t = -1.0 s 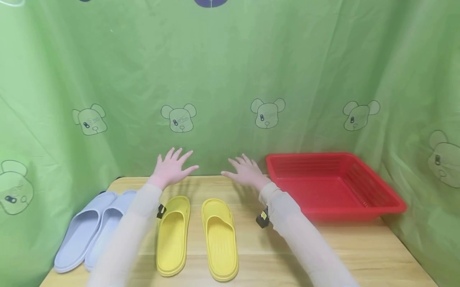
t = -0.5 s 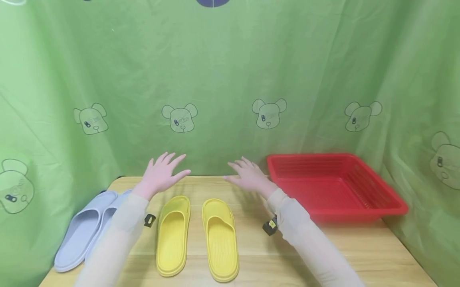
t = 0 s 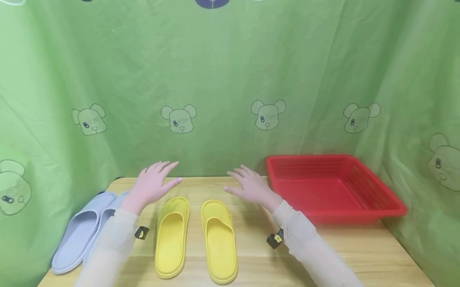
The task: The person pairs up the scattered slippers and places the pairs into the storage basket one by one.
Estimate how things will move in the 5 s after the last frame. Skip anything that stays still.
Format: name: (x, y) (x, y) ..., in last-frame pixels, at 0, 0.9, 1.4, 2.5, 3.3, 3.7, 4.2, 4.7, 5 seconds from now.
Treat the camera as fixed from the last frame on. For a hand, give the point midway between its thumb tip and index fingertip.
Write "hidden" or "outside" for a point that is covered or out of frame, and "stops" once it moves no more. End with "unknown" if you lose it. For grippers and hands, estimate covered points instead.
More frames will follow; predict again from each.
yellow slipper: (172, 238) (172, 238) (172, 238) (171, 237) (171, 240) (170, 238) (170, 233) (170, 225) (171, 220)
yellow slipper: (220, 241) (220, 241) (220, 241) (220, 241) (221, 242) (221, 242) (222, 236) (225, 228) (228, 223)
left hand: (193, 169) (190, 183) (192, 191) (194, 204) (193, 207) (191, 205) (189, 202) (187, 197) (185, 194)
right hand: (238, 179) (231, 195) (226, 203) (221, 212) (222, 210) (224, 209) (228, 205) (232, 200) (234, 196)

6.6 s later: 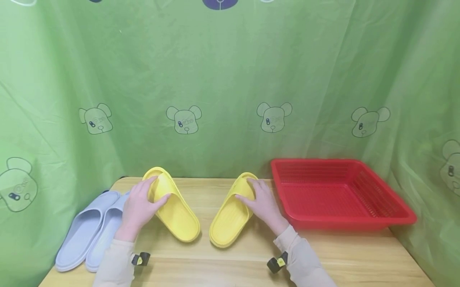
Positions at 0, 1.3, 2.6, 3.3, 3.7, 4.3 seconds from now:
yellow slipper: (172, 205) (174, 198) (178, 198) (184, 194) (188, 192) (194, 194)
yellow slipper: (234, 211) (231, 207) (230, 202) (230, 198) stops
left hand: (176, 185) (169, 181) (172, 181) (176, 177) (180, 174) (186, 177)

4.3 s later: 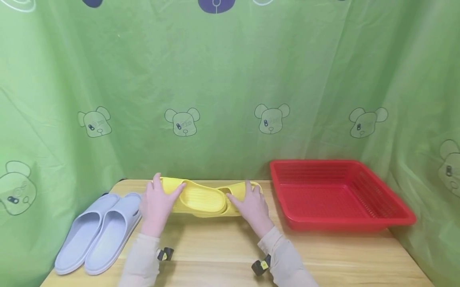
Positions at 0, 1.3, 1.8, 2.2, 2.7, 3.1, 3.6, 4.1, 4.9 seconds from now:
yellow slipper: (192, 196) (198, 195) (200, 196) (201, 196) (208, 197) (214, 197) stops
yellow slipper: (230, 199) (235, 196) (235, 196) (234, 195) (239, 196) (241, 194) (242, 193) (240, 194) (238, 194)
left hand: (184, 178) (194, 181) (199, 184) (202, 185) (209, 188) (212, 191) (208, 196) stops
right hand: (249, 186) (251, 186) (252, 186) (252, 187) (256, 187) (259, 186) (258, 185) (257, 185) (254, 185)

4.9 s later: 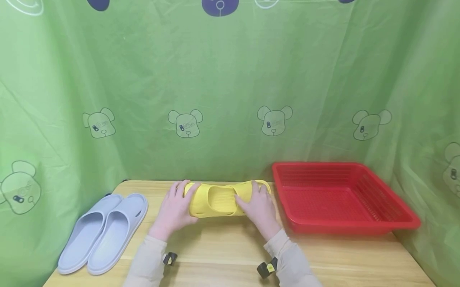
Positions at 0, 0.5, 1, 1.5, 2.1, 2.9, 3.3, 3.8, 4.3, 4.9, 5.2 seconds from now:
yellow slipper: (218, 199) (214, 196) (210, 196) (210, 198) (212, 198) (213, 200) (213, 200) (217, 197) (229, 192) (244, 183) (252, 178)
yellow slipper: (240, 195) (236, 194) (233, 195) (234, 197) (236, 198) (235, 200) (234, 200) (238, 197) (248, 192) (263, 185) (271, 183)
left hand: (210, 199) (206, 197) (202, 196) (201, 197) (205, 197) (208, 199) (209, 199) (214, 198) (219, 197) (224, 199) (228, 202)
right hand: (256, 187) (251, 188) (248, 194) (253, 197) (256, 198) (252, 198) (252, 199) (257, 195) (267, 190) (281, 185) (289, 183)

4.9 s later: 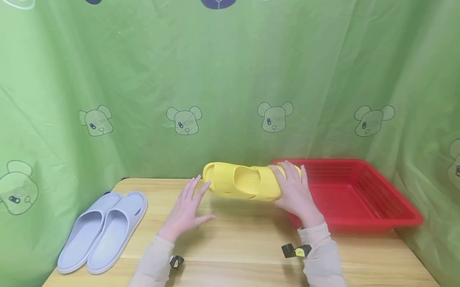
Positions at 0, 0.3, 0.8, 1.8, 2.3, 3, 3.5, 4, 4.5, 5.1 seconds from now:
yellow slipper: (244, 181) (252, 176) (263, 173) (282, 167) (293, 166) (304, 167) (312, 168) (317, 169) (322, 172) (322, 178)
yellow slipper: (264, 183) (272, 181) (283, 177) (302, 172) (314, 172) (325, 172) (332, 172) (337, 171) (341, 173) (338, 176)
left hand: (224, 198) (228, 201) (238, 205) (258, 211) (268, 210) (287, 212) (298, 213) (307, 216) (311, 224) (311, 225)
right hand: (282, 183) (290, 181) (300, 179) (323, 175) (334, 174) (346, 173) (354, 174) (358, 173) (359, 173) (362, 172)

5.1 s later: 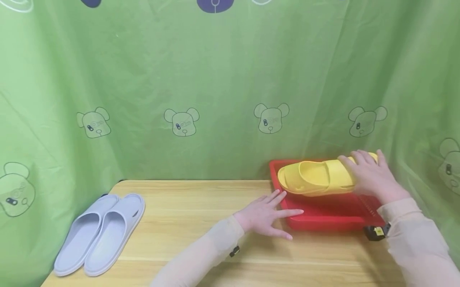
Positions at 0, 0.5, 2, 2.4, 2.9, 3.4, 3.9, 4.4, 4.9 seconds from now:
yellow slipper: (333, 175) (330, 177) (326, 175) (327, 174) (326, 174) (324, 176) (323, 174) stops
right hand: (357, 171) (349, 172) (344, 166) (344, 166) (343, 165) (330, 174) (324, 171) (323, 166) (323, 162)

